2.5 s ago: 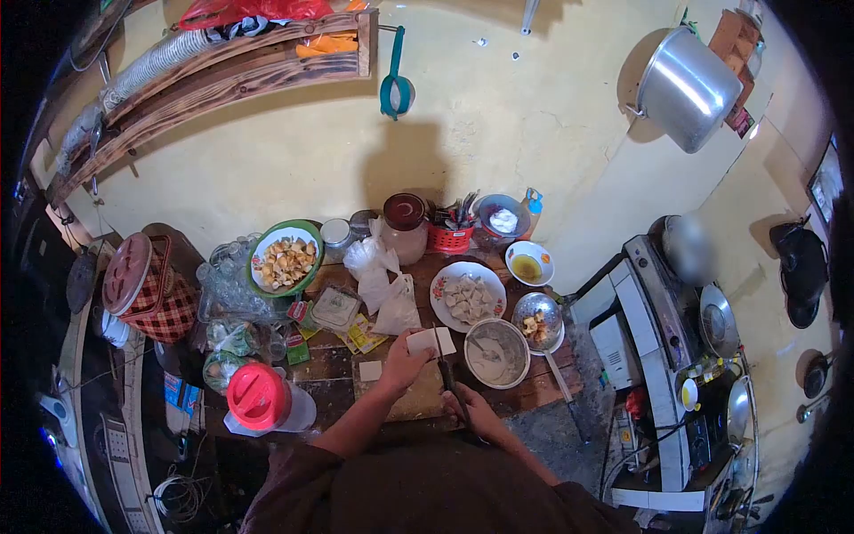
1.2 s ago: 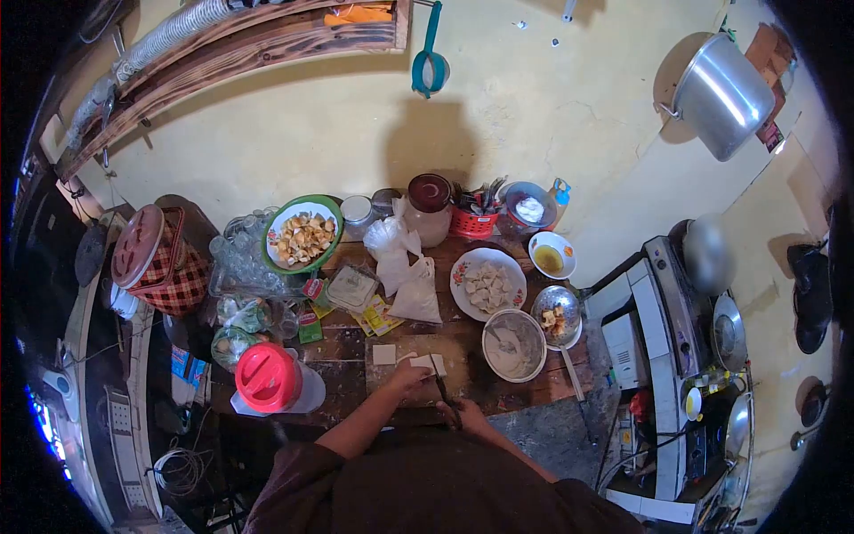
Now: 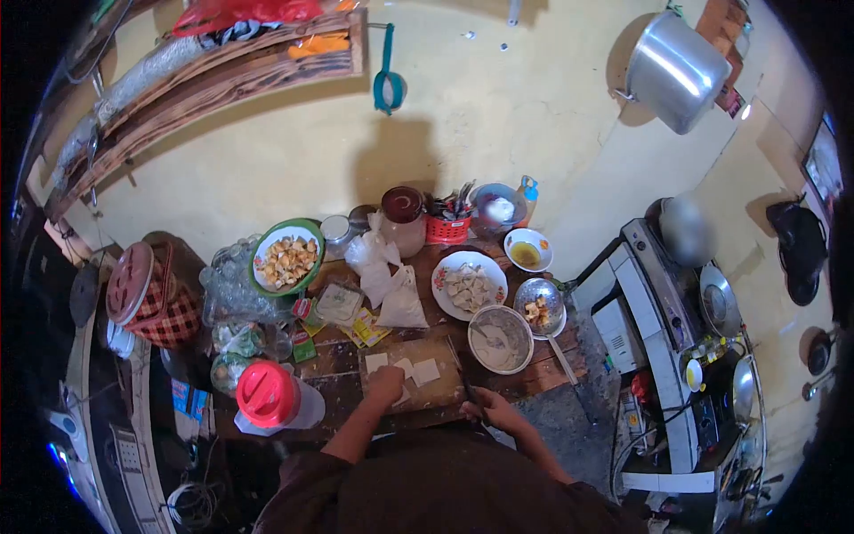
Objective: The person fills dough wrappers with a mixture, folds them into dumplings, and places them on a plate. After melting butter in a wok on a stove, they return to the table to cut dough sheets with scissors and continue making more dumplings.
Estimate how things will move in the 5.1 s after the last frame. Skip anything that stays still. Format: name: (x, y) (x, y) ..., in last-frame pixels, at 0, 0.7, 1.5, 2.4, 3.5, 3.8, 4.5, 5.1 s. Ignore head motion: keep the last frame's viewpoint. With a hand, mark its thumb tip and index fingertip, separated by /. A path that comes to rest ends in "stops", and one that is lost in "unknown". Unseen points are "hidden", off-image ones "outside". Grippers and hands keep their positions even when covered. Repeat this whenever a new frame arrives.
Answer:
dark-handled kitchen knife: (462, 374) (448, 275) hidden hidden hidden hidden hidden hidden
metal spoon: (490, 336) (490, 336) (485, 330) (518, 328) (559, 306) (549, 321) (538, 334) (530, 327)
square dough wrapper: (426, 371) (426, 371) hidden (430, 378) (503, 328) (506, 335) (483, 345) (469, 334)
left hand: (396, 388)/(398, 379) (463, 313)/(440, 292) (437, 372)/(429, 356) (433, 371)/(431, 365) (492, 326)/(500, 313) (495, 334)/(503, 316) (471, 343)/(478, 328) (455, 335)/(459, 318)
right hand: (465, 404)/(462, 396) (502, 362)/(499, 354) (496, 333)/(496, 328) (531, 330)/(531, 322) (596, 297)/(601, 295) (585, 307)/(591, 303) (568, 326)/(577, 321) (569, 329)/(580, 325)

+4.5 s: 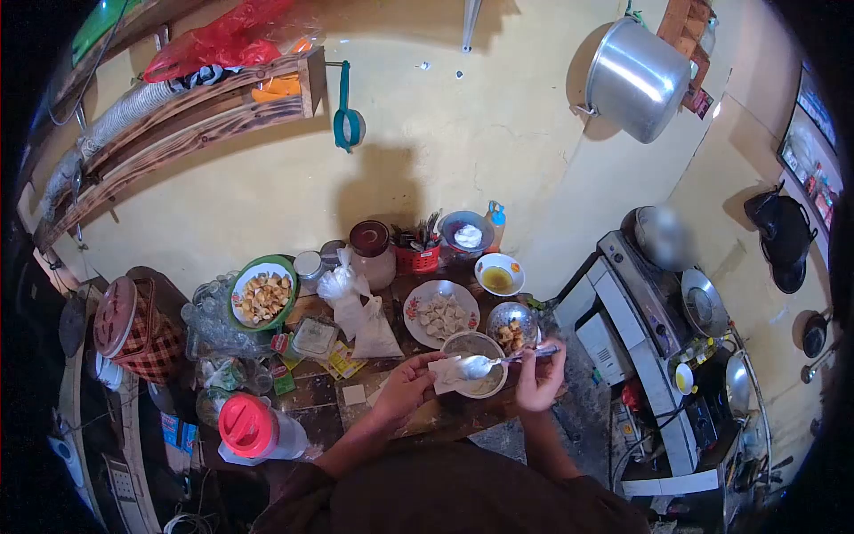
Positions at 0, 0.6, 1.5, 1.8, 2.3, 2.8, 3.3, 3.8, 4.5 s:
metal spoon: (499, 360) (492, 354) (483, 369) (500, 358) (481, 333) (477, 367) hidden hidden hidden
square dough wrapper: (447, 374) (432, 362) (422, 359) (416, 356) (433, 362) (408, 348) (417, 353) (421, 358) (422, 366)
left hand: (434, 373)/(441, 357) (420, 365)/(424, 348) (411, 360)/(416, 343) (405, 359)/(409, 343) (422, 365)/(431, 349) (399, 352)/(404, 334) (406, 357)/(406, 337) (409, 360)/(409, 341) (410, 366)/(409, 344)
right hand: (529, 351)/(538, 346) (530, 354)/(541, 349) (506, 354)/(516, 336) (541, 347)/(552, 334) (526, 320)/(538, 302) (490, 373)/(500, 358) (454, 379)/(444, 364) (448, 379)/(451, 365) (452, 382)/(455, 371)

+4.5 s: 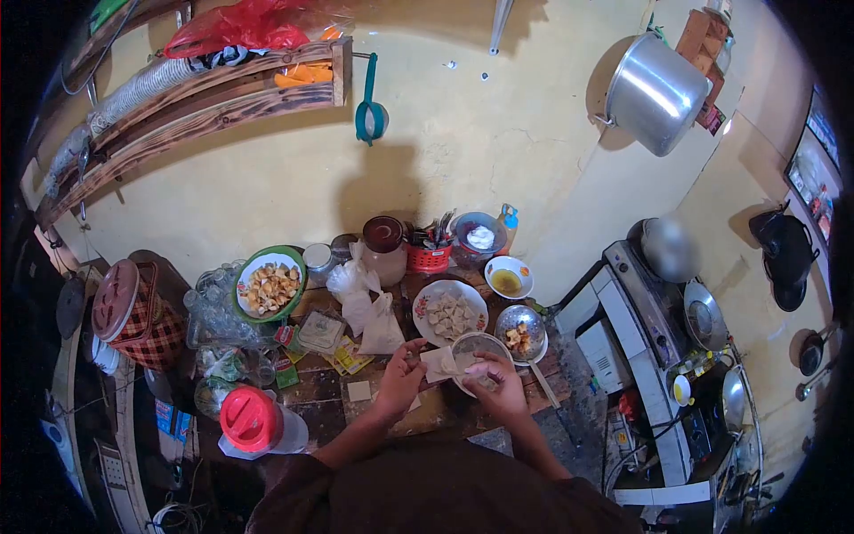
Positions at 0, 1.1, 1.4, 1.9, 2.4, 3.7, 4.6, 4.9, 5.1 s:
square dough wrapper: (439, 364) (441, 369) (440, 368) (443, 369) (442, 368) (446, 380) stops
left hand: (424, 365)/(423, 343) (429, 370)/(429, 348) (427, 369)/(426, 347) (431, 370)/(426, 347) (430, 369)/(424, 345) (430, 376)/(434, 351) (436, 391)/(441, 376) (439, 392)/(443, 382) (443, 388)/(441, 377)
right hand: (466, 382)/(470, 371) (447, 394)/(449, 366) (446, 399)/(448, 368) (439, 398)/(450, 371) (440, 398)/(447, 366) (466, 388)/(466, 380) (471, 391)/(473, 383) (465, 394)/(467, 386) (463, 390)/(468, 379)

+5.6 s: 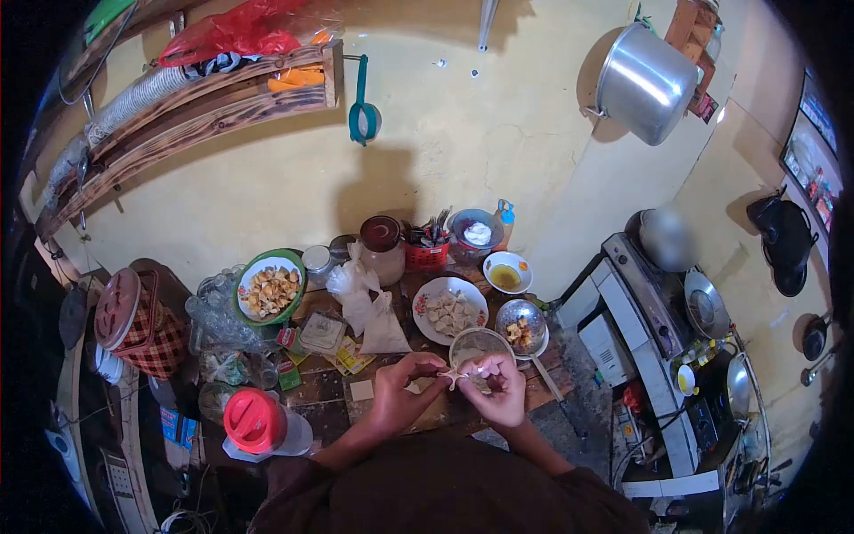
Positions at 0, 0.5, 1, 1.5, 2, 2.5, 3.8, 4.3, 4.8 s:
metal spoon: hidden hidden hidden (500, 368) (497, 377) (494, 372) (499, 372) (502, 361) (482, 367)
square dough wrapper: (452, 378) (467, 374) (476, 373) (441, 299) (441, 295) hidden hidden hidden hidden
square dough wrapper: hidden hidden hidden (422, 390) (422, 390) (422, 390) (424, 393) (454, 362) (459, 350)
left hand: (445, 380)/(439, 362) (458, 378)/(454, 360) (476, 376)/(473, 355) (447, 304)/(444, 294) (435, 292)/(434, 285) (410, 393)/(408, 380) (417, 397)/(413, 389) (440, 358)/(446, 359) (446, 349)/(456, 350)
right hand: (461, 381)/(478, 366) (473, 380)/(485, 366) (480, 379)/(490, 372) (495, 376)/(501, 370) (498, 387)/(500, 384) (495, 378)/(498, 374) (503, 369)/(510, 361) (511, 369)/(508, 363) (491, 370)/(489, 366)

